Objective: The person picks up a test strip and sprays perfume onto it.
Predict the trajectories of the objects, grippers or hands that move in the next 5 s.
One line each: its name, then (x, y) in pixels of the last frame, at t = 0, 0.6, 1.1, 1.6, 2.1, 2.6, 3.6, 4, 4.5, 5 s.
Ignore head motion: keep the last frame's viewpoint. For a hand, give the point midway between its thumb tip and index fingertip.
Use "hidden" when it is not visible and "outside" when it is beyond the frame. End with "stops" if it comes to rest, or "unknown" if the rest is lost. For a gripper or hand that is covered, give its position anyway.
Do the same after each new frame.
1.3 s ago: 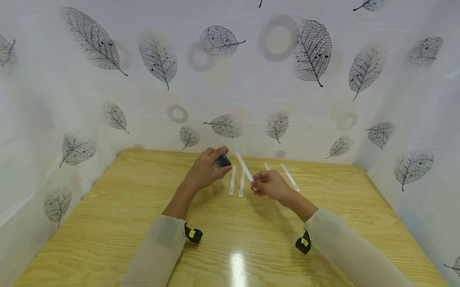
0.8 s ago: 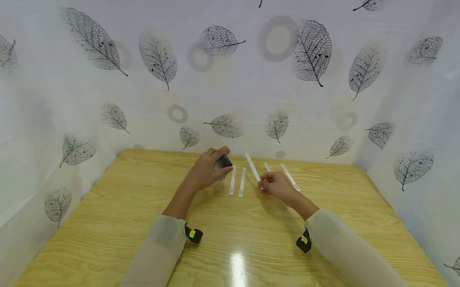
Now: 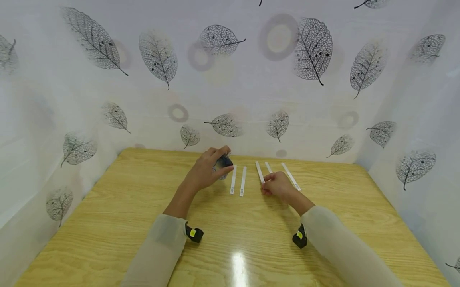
right hand: (262, 183) (263, 184) (251, 182) (242, 186) (245, 188) (248, 190) (252, 188) stops

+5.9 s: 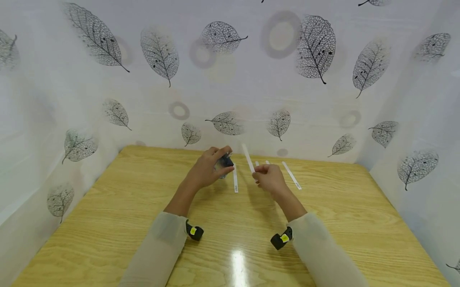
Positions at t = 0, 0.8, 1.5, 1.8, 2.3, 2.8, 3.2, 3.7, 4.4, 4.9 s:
white paper test strip: (249, 160) (240, 165) (240, 165) (240, 165) (239, 165) (239, 166) (239, 167) (241, 167) (249, 169) (250, 170)
right hand: (253, 173) (246, 178) (246, 178) (246, 178) (246, 179) (245, 179) (245, 180) (247, 179) (252, 179) (251, 178)

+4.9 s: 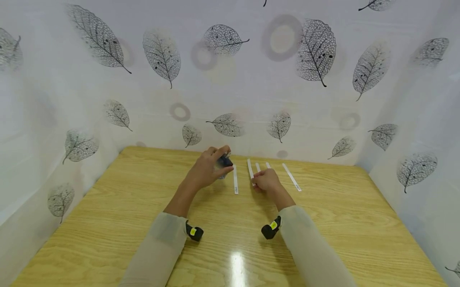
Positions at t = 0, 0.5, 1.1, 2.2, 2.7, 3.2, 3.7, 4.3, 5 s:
right hand: (252, 180) (252, 179) (252, 177) (236, 186) (236, 191) (238, 187) (239, 187) (238, 187) (242, 183)

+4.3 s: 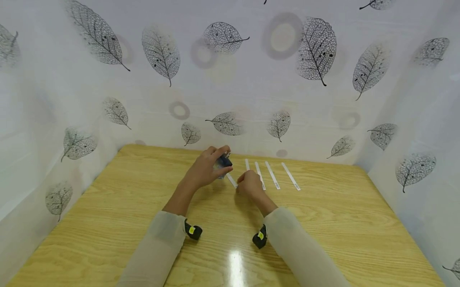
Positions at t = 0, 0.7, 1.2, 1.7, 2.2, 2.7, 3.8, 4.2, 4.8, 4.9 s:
white paper test strip: (231, 179) (236, 176) (239, 167) (238, 164) stops
right hand: (237, 186) (241, 182) (243, 175) stops

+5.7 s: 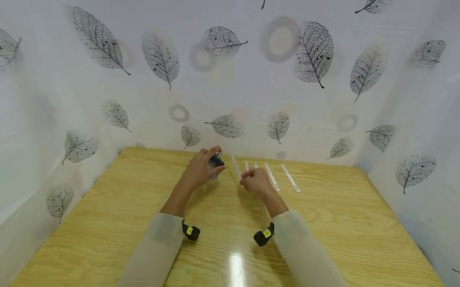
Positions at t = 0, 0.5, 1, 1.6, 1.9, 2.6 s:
left hand: (223, 160) (222, 163) (222, 160) (218, 161) (216, 161) (209, 160)

